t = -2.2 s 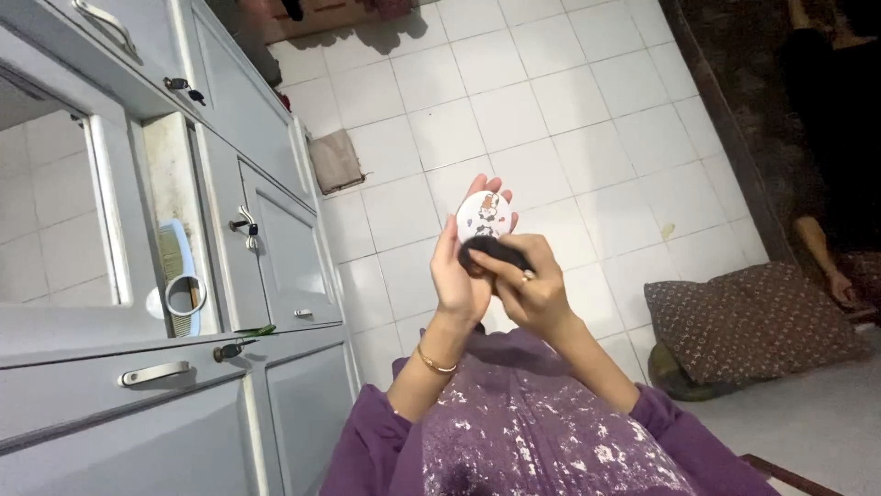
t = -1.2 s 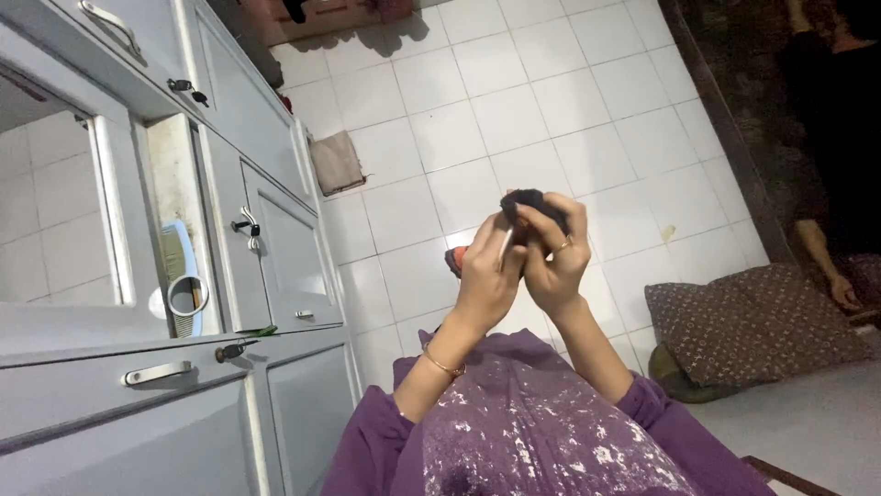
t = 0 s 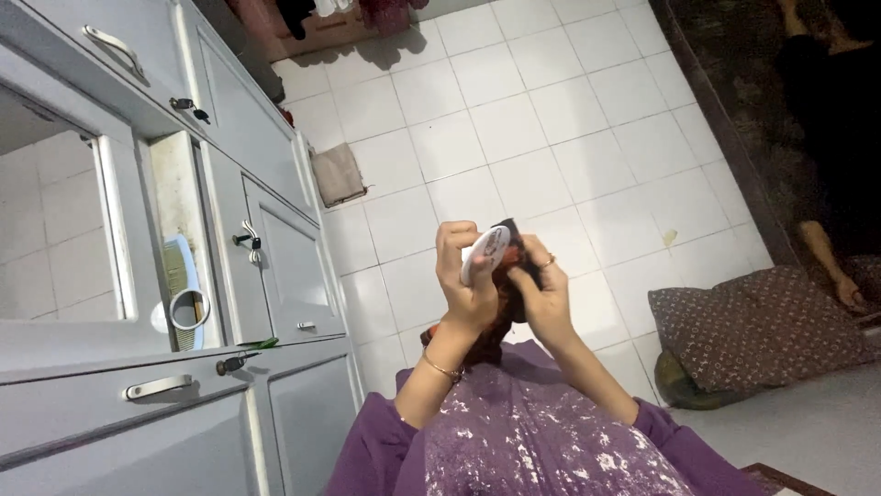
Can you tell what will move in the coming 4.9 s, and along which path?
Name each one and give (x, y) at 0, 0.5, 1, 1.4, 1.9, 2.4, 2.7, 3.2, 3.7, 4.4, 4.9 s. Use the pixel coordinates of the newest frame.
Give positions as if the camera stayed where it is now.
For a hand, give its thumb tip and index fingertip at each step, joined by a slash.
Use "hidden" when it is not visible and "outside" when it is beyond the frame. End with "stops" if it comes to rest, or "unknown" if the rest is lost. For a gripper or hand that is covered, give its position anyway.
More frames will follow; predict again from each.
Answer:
small round white pocket mirror: (486, 255) (496, 238) (487, 223) (468, 236) (468, 225) (450, 253) (451, 232) (481, 215) (469, 220) (494, 230) (495, 236)
orange and black patterned cloth: (507, 282) (500, 284) (506, 257) (496, 263) (483, 271) (484, 274) (481, 268) (519, 244) (492, 257) (512, 240) (514, 237)
left hand: (485, 254)/(484, 242) (503, 234)/(497, 231) (488, 233)/(474, 224) (482, 233)/(469, 230) (475, 233)/(465, 225) (440, 226)/(460, 208) (412, 221)/(439, 189) (442, 218)/(475, 183) (433, 225)/(455, 187) (481, 232)/(500, 213) (480, 233)/(506, 213)
right hand: (512, 270)/(505, 242) (521, 261)/(523, 232) (511, 236)/(514, 209) (493, 247)/(491, 222) (486, 247)/(481, 224) (486, 243)/(483, 222) (478, 250)/(477, 228) (492, 262)/(480, 237) (493, 269)/(475, 248) (511, 229)/(508, 201) (517, 231)/(509, 204)

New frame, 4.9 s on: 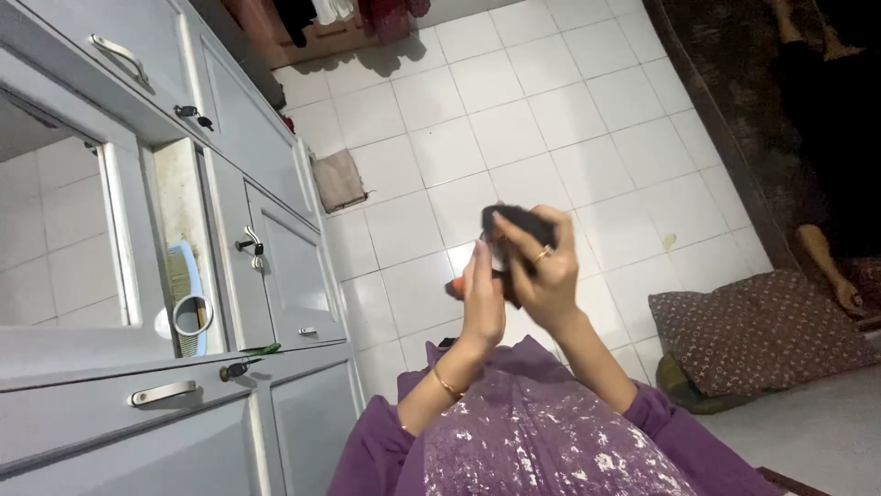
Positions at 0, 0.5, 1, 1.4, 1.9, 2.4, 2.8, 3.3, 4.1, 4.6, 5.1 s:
orange and black patterned cloth: (511, 248) (512, 252) (503, 259) (507, 257) (494, 263) (503, 264) (513, 260) (515, 263) (499, 276) (511, 274) (523, 276)
left hand: (476, 246)/(501, 224) (480, 244)/(492, 208) (474, 249)/(500, 213) (473, 251)/(502, 215) (462, 250)/(492, 216) (471, 251)/(496, 216) (483, 246)/(507, 212) (489, 247)/(515, 216) (441, 252)/(480, 219) (454, 246)/(501, 210) (471, 248)/(509, 223)
right hand: (513, 242)/(503, 216) (515, 251)/(508, 227) (502, 266)/(492, 243) (508, 250)/(501, 232) (490, 264)/(485, 247) (499, 269)/(492, 249) (514, 258)/(510, 236) (524, 251)/(520, 231) (503, 247)/(498, 229) (520, 247)/(516, 227) (533, 236)/(530, 218)

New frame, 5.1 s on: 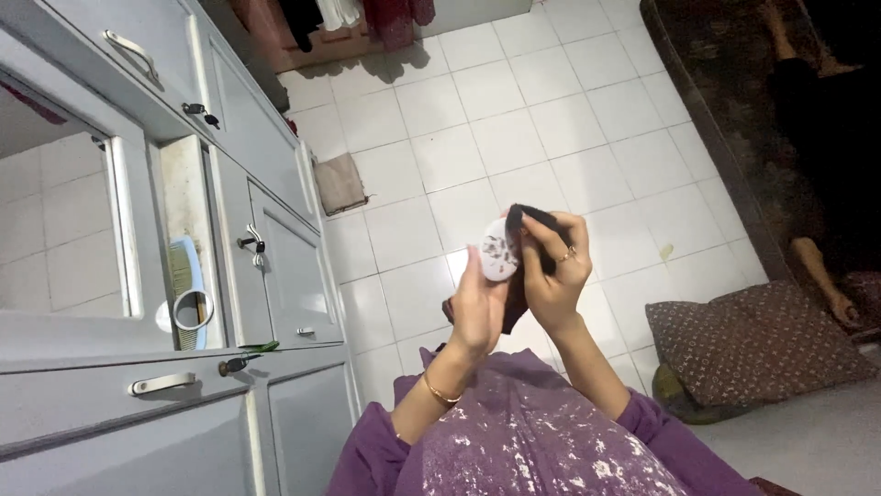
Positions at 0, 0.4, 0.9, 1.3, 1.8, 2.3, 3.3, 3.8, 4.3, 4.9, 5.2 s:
small round white pocket mirror: (501, 249) (490, 245) (502, 257) (483, 257) (493, 247) (485, 246) (490, 249) (499, 244) (495, 246) (495, 265) (490, 262)
orange and black patterned cloth: (518, 276) (510, 279) (515, 276) (518, 273) (512, 276) (509, 291) (511, 279) (512, 279) (505, 271) (560, 225) (493, 243)
left hand: (466, 248)/(504, 223) (458, 241)/(499, 213) (477, 250)/(511, 224) (490, 247)/(481, 224) (460, 239)/(492, 209) (447, 243)/(481, 209) (459, 245)/(488, 211) (470, 240)/(498, 207) (465, 243)/(495, 212) (474, 247)/(496, 231) (449, 248)/(478, 229)
right hand: (527, 236)/(524, 218) (522, 248)/(518, 229) (527, 238)/(526, 221) (518, 262)/(539, 234) (505, 259)/(509, 234) (509, 254)/(512, 229) (510, 242)/(516, 215) (510, 242)/(511, 216) (502, 248)/(496, 222) (599, 218)/(623, 202) (532, 246)/(569, 209)

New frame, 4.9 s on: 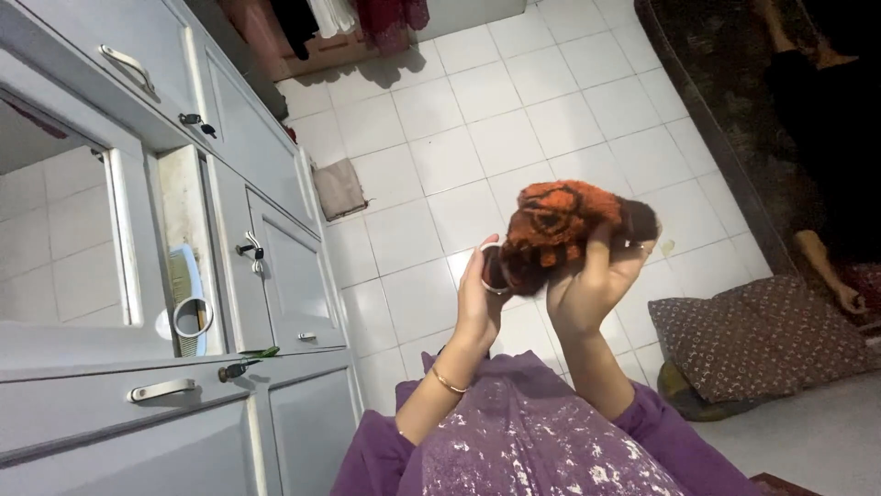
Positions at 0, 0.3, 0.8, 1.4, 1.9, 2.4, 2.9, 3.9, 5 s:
small round white pocket mirror: (496, 269) (491, 265) (482, 259) (471, 250) (472, 250) (474, 249) (468, 239) (486, 245) hidden
orange and black patterned cloth: (562, 230) (494, 246) (489, 252) (487, 269) (482, 261) (483, 274) (483, 279) (510, 273) (524, 261)
left hand: (475, 250)/(498, 235) (451, 250)/(480, 232) (467, 254)/(491, 243) (439, 247)/(471, 218) (444, 258)/(476, 237) (440, 244)/(480, 215) (437, 233)/(475, 204) (451, 237)/(493, 212) (484, 237)/(524, 217)
right hand: (600, 225)/(625, 210) (533, 250)/(571, 215) (468, 325)/(471, 247) (466, 285)/(496, 237) (475, 278)/(489, 235) (482, 292)/(480, 249) (486, 307)/(467, 262) (508, 291)/(506, 246) (517, 273)/(525, 227)

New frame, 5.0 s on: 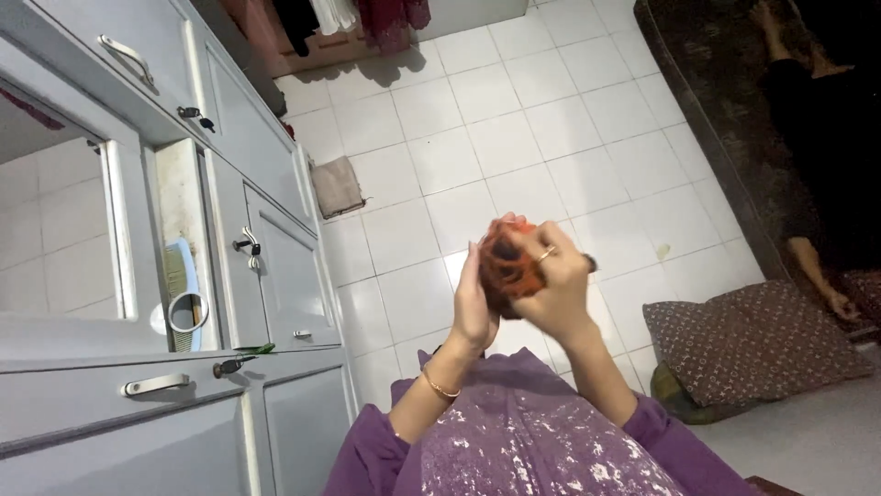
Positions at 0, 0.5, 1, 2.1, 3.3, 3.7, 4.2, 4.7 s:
orange and black patterned cloth: (511, 263) (502, 276) (494, 287) (515, 259) (499, 266) stops
left hand: (469, 242)/(508, 217) (452, 237)/(502, 211) (446, 238)/(492, 212) (442, 244)/(482, 218) (449, 236)/(490, 209) (449, 236)/(495, 208) (448, 234)/(495, 204) (460, 237)/(505, 212)
right hand: (505, 276)/(508, 229) (494, 298)/(486, 252) (486, 305)/(475, 262) (509, 266)/(517, 226) (482, 301)/(482, 260) (481, 286)/(480, 240) (486, 297)/(484, 255) (487, 281)/(487, 242)

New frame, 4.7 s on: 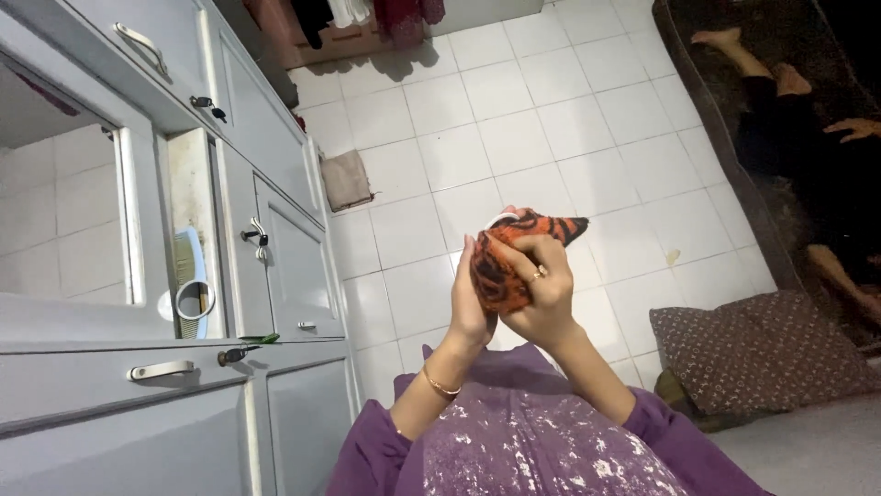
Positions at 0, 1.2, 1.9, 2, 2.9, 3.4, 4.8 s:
small round white pocket mirror: (500, 236) (500, 263) (494, 247) (500, 249) (492, 231) hidden hidden
orange and black patterned cloth: (507, 260) (553, 270) (532, 287) (536, 272) (519, 240) (515, 242) (531, 245)
left hand: (467, 234)/(513, 212) (468, 265)/(487, 227) (457, 249)/(480, 212) (463, 247)/(488, 211) (461, 230)/(487, 196) (465, 239)/(492, 206) (487, 238)/(518, 206)
right hand: (491, 281)/(494, 242) (544, 264)/(547, 237) (519, 292)/(526, 257) (522, 275)/(534, 240) (508, 254)/(515, 212) (501, 261)/(507, 217) (516, 259)/(525, 218)

